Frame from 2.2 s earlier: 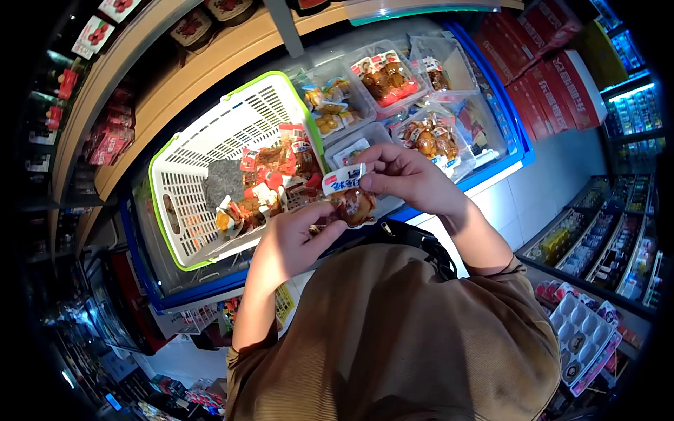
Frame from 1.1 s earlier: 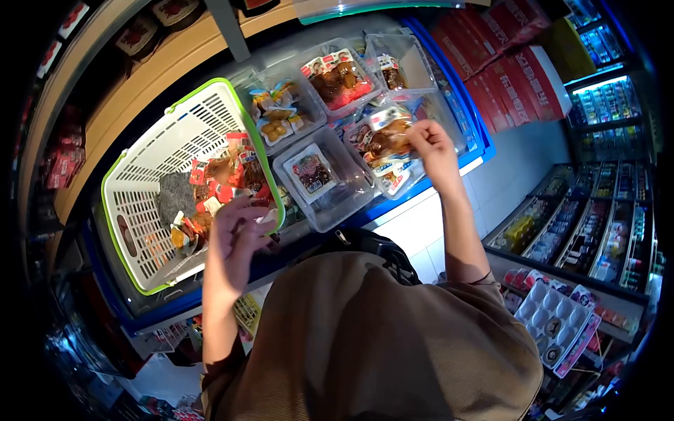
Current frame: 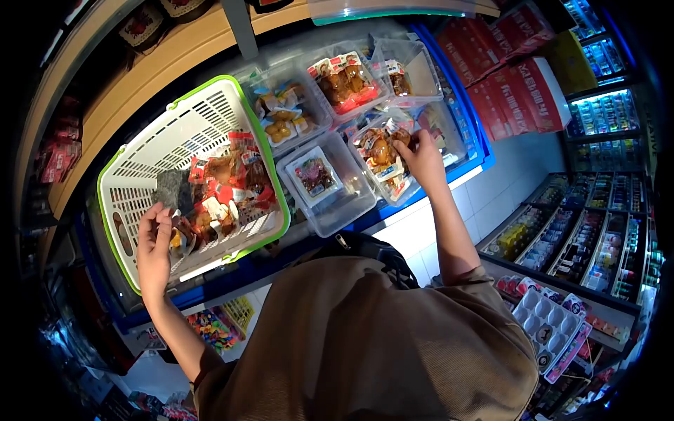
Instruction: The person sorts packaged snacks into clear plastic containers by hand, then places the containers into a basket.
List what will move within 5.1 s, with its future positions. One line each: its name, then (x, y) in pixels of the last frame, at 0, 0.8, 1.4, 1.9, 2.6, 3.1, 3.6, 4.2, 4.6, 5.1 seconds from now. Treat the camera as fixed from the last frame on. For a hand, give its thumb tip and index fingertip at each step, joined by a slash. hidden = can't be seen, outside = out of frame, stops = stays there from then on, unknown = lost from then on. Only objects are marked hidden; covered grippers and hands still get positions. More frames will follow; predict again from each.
red-edged spicy fish tail packet: (216, 168) (215, 170) (197, 203) (248, 221) (286, 209) (282, 208) (283, 209) (284, 214) (453, 75) (407, 63)
left hand: (163, 218)/(162, 205) (195, 171)/(188, 173) (155, 206)/(154, 216) (198, 238)/(193, 243) (278, 240)/(275, 216) (229, 206)/(234, 178) (238, 202)/(248, 185) (245, 206)/(249, 192) (155, 239)/(162, 223) (161, 274)/(162, 260)
right hand: (397, 144)/(413, 139) (410, 145)/(411, 135) (333, 191)/(313, 182) (298, 213)/(274, 185) (328, 166)/(301, 158) (316, 211)/(324, 204) (316, 233)/(323, 226) (315, 243)/(314, 232) (457, 85)/(451, 85) (417, 66)/(416, 66)

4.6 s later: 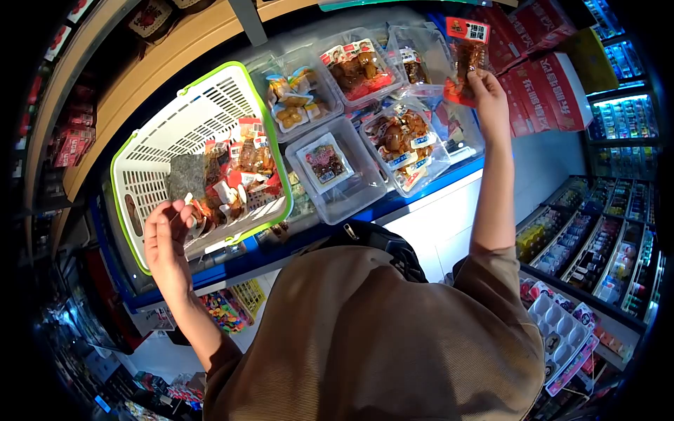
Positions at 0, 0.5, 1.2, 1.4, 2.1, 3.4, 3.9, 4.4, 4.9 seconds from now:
red-edged spicy fish tail packet: (467, 61) (424, 51) (408, 62) (408, 62) (408, 62) (408, 62) hidden hidden hidden
red-edged spicy fish tail packet: hidden hidden (209, 155) (206, 165) (213, 155) (260, 197) (434, 57) (414, 64) (421, 53)
left hand: (158, 218)/(166, 203) (164, 253)/(166, 239) (169, 215)/(174, 209) (202, 175)/(200, 166) (201, 143)/(200, 138) (244, 199)/(251, 193) (217, 204)/(228, 194) (185, 226)/(192, 215) (185, 226)/(191, 217)
right hand: (472, 72)/(466, 72) (434, 55)/(433, 55) (430, 49)/(432, 47) (428, 92)/(426, 92) (368, 177)/(364, 171) (296, 207)/(287, 194) (448, 72)/(442, 68) (409, 66)/(417, 67) (422, 52)/(431, 50)

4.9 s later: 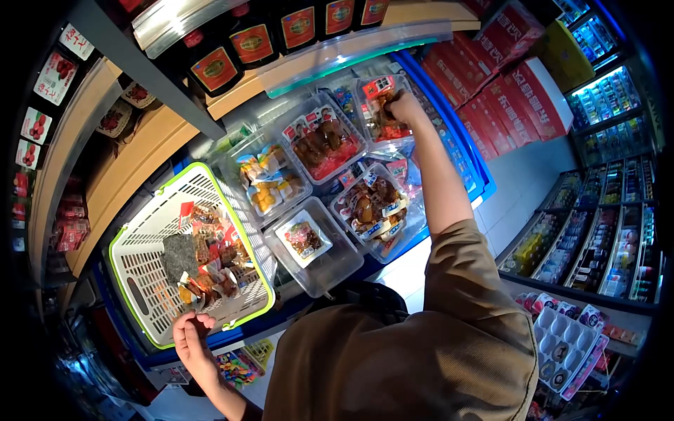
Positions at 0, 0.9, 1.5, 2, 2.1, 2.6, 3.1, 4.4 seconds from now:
red-edged spicy fish tail packet: (203, 216) (203, 216) (201, 219) (263, 320) (284, 324) (277, 305) (269, 322) (387, 107)
left hand: (186, 324)/(190, 314) (190, 327)/(196, 318) (194, 226)/(188, 222) (233, 340)/(226, 324) (255, 344)/(252, 326) (237, 334)/(256, 311) (241, 330)/(245, 311) (200, 329)/(204, 319)
right hand: (386, 106)/(395, 100) (408, 86)/(402, 80) (396, 207)/(392, 194) (303, 294)/(261, 272) (282, 317)/(258, 280) (291, 293)/(281, 272) (321, 312)/(297, 295) (385, 115)/(386, 107)

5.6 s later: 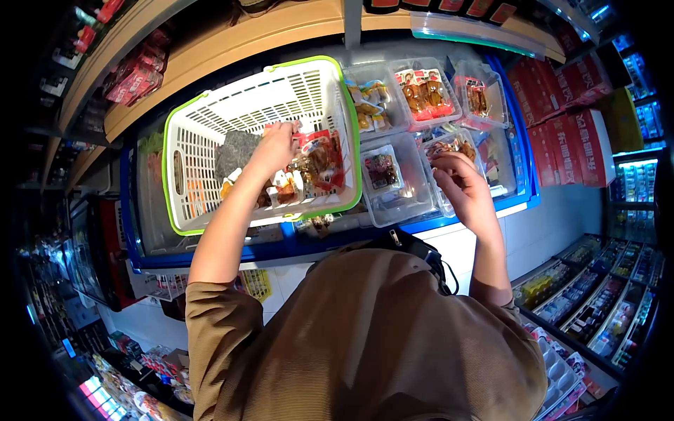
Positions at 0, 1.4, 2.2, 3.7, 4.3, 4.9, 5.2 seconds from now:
white and blue braised egg packet: hidden (314, 157) (382, 197) (453, 176) stops
red-edged spicy fish tail packet: hidden hidden hidden (320, 164) (323, 154) (371, 188) (354, 207)
left hand: (300, 142)/(296, 137) (332, 161)/(319, 160) (378, 167)/(374, 168) (286, 163)/(283, 138) (311, 160)/(304, 155) (344, 230)/(339, 215) (340, 210)/(342, 184)
right hand: (437, 176)/(436, 166) (502, 181)/(495, 173) (421, 198)/(414, 191) (472, 173)/(490, 161) (416, 198)/(434, 158) (376, 197)/(361, 179) (365, 230)/(352, 207)

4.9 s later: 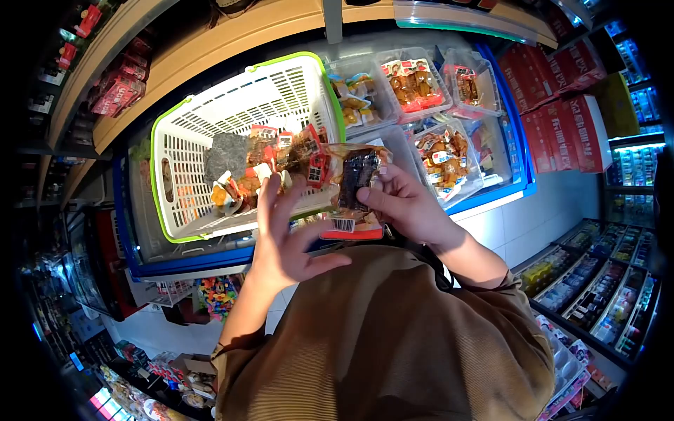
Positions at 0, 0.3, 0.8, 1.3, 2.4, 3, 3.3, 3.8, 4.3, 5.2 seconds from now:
red-edged spicy fish tail packet: (356, 187) (341, 208) (358, 195) (339, 207) (498, 135) (466, 81) stops
red-edged spicy fish tail packet: hidden hidden hidden hidden hidden hidden hidden (295, 151) (253, 119) (380, 203)
left hand: (331, 232)/(324, 217) (325, 212)/(326, 185) (329, 207)/(308, 158) (293, 191)/(317, 182) (228, 193)/(238, 179) (226, 213)/(232, 201) (229, 201)/(236, 193) (298, 164)/(293, 136) (248, 109)/(250, 108) (293, 198)/(322, 163)
right hand: (362, 197)/(346, 179) (352, 231)/(338, 208) (356, 226)/(347, 186) (369, 211)/(377, 173) (513, 136)/(507, 138) (475, 81)/(477, 83) (465, 78)/(471, 87) (474, 141)/(475, 137) (456, 173)/(451, 169) (418, 168)/(404, 153)

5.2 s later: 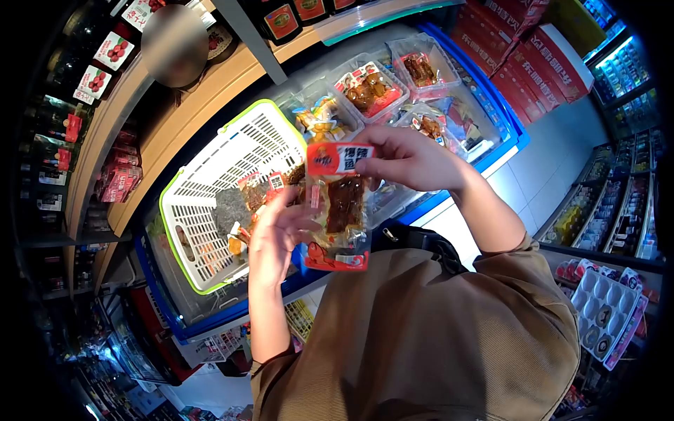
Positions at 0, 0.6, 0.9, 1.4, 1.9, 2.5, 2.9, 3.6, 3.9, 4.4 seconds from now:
red-edged spicy fish tail packet: (340, 205) (324, 199) (338, 183) (427, 54) (418, 65) stops
red-edged spicy fish tail packet: (283, 194) (283, 194) (283, 194) (283, 194) (283, 194) (283, 194) (280, 192) (297, 207) (332, 194) (347, 193)
left hand: (268, 223)/(289, 189) (307, 210)/(306, 209) (316, 209)/(316, 205) (269, 220)/(272, 216) (248, 220)/(251, 217) (234, 207)/(229, 201) (268, 182)/(273, 173) (254, 189)/(255, 189) (302, 208)/(306, 199) (324, 191)/(329, 187)
right hand: (360, 164)/(348, 157) (351, 206)/(348, 211) (368, 183)/(363, 186) (438, 58)/(438, 61) (430, 67)/(432, 66) (426, 61)/(429, 57) (442, 114)/(440, 111) (303, 210)/(297, 198) (338, 194)/(332, 187) (362, 192)/(361, 184)

